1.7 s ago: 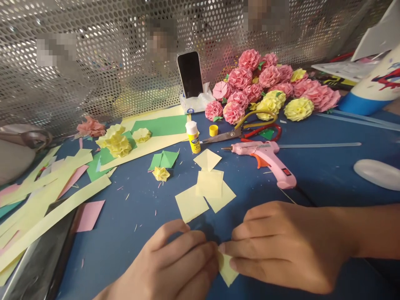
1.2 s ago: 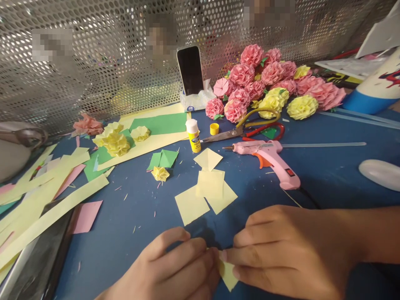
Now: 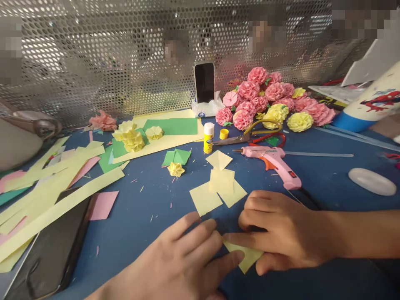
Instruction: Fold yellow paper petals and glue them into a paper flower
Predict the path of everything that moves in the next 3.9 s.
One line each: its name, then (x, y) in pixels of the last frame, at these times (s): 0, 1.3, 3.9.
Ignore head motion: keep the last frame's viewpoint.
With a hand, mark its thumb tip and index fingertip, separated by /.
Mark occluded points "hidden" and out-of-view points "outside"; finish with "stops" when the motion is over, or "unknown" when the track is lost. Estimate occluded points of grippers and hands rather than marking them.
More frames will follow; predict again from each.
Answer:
left hand: outside/(242, 255) (231, 245)/(220, 239) (232, 282)/(238, 275)
right hand: (259, 277)/(227, 239) (248, 241)/(257, 241) (268, 257)/(278, 251)

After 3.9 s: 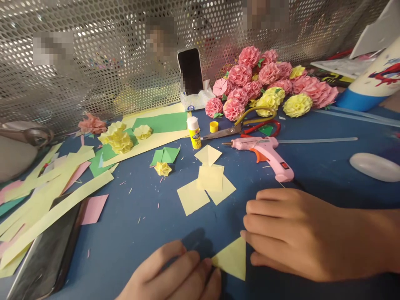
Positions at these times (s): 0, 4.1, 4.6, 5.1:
yellow folded paper petal: (233, 258) (235, 241) (229, 235) (234, 235)
left hand: (210, 285)/(222, 274) (224, 277)/(232, 247) (216, 260)/(228, 248) unknown
right hand: (252, 256)/(264, 249) (233, 232)/(238, 243) (245, 239)/(253, 243) (246, 256)/(252, 247)

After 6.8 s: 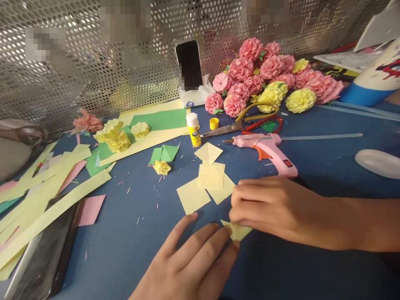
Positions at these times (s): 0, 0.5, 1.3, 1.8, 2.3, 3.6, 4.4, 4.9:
yellow folded paper petal: (238, 231) (237, 229) (230, 228) (234, 226) (233, 224) (232, 228) (235, 225) (227, 220)
left hand: (237, 297)/(237, 245) (221, 270)/(238, 248) (231, 294)/(232, 246) (229, 292)/(235, 248) (230, 285)/(236, 240) (228, 275)/(230, 238) (226, 290)/(240, 249) outside/(241, 255)
right hand: (242, 218)/(243, 226) (254, 226)/(269, 231) (240, 230)/(245, 232) (241, 219)/(245, 221) (238, 216)/(242, 216) (238, 222)/(239, 223) (243, 226)/(252, 228) (239, 226)/(239, 224)

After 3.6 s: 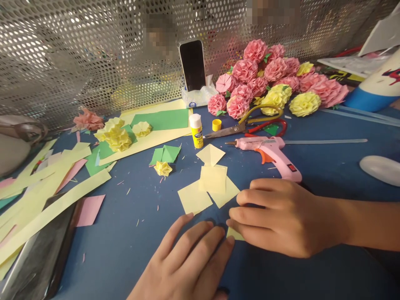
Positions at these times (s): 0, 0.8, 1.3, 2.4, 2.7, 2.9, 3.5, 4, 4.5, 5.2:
yellow folded paper petal: (234, 233) (238, 230) (229, 225) (227, 226) (227, 225) (227, 225) (227, 222) (226, 222) (227, 226) (230, 232)
left hand: (230, 283)/(232, 243) (228, 298)/(242, 255) outside/(244, 262) (223, 289)/(234, 238) (224, 291)/(235, 239) (225, 291)/(234, 240) (222, 286)/(232, 238) (219, 280)/(234, 238) (215, 274)/(232, 236) (215, 282)/(234, 239)
right hand: (240, 227)/(241, 228) (245, 232)/(254, 233) (242, 232)/(242, 229) (229, 219)/(233, 219) (229, 219)/(231, 220) (227, 216)/(231, 218) (242, 228)/(230, 226) (235, 215)/(226, 211) (231, 217)/(234, 218) (234, 220)/(235, 224)

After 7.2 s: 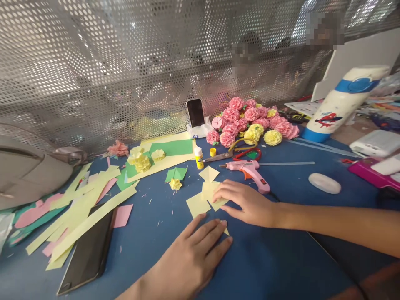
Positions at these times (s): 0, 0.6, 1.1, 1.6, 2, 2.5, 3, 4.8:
yellow folded paper petal: (226, 231) (216, 223) (176, 216) hidden hidden hidden hidden (176, 216)
yellow paper square: (209, 191) (209, 191) (210, 188) (213, 191) (224, 220) (221, 221) (224, 237) (227, 237)
left hand: (219, 259)/(234, 240) (226, 236)/(230, 230) (183, 220)/(189, 216) (208, 198)/(206, 194) (217, 211)/(216, 218) (215, 218)/(216, 224) (215, 235)/(215, 242) unknown
right hand: (222, 206)/(214, 203) (215, 195)/(206, 188) (213, 198)/(205, 184) (211, 203)/(219, 192) (229, 218)/(237, 218) (230, 220)/(238, 223) (234, 238)/(239, 233) (233, 228)/(241, 232)

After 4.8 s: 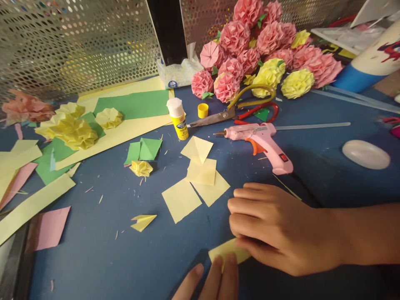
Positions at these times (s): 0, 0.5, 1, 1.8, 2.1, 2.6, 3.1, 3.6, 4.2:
yellow paper square: (229, 253) (229, 252) (232, 256) (239, 254) (234, 267) (238, 290) (243, 278) (245, 279) (239, 273)
right hand: (237, 235)/(248, 241) (236, 235)/(247, 240) (238, 240)/(248, 239) (240, 247)/(245, 241) (239, 262)/(246, 248) (253, 275)/(243, 276) (245, 261)/(238, 258) (265, 288)/(254, 276) (263, 284)/(251, 267)

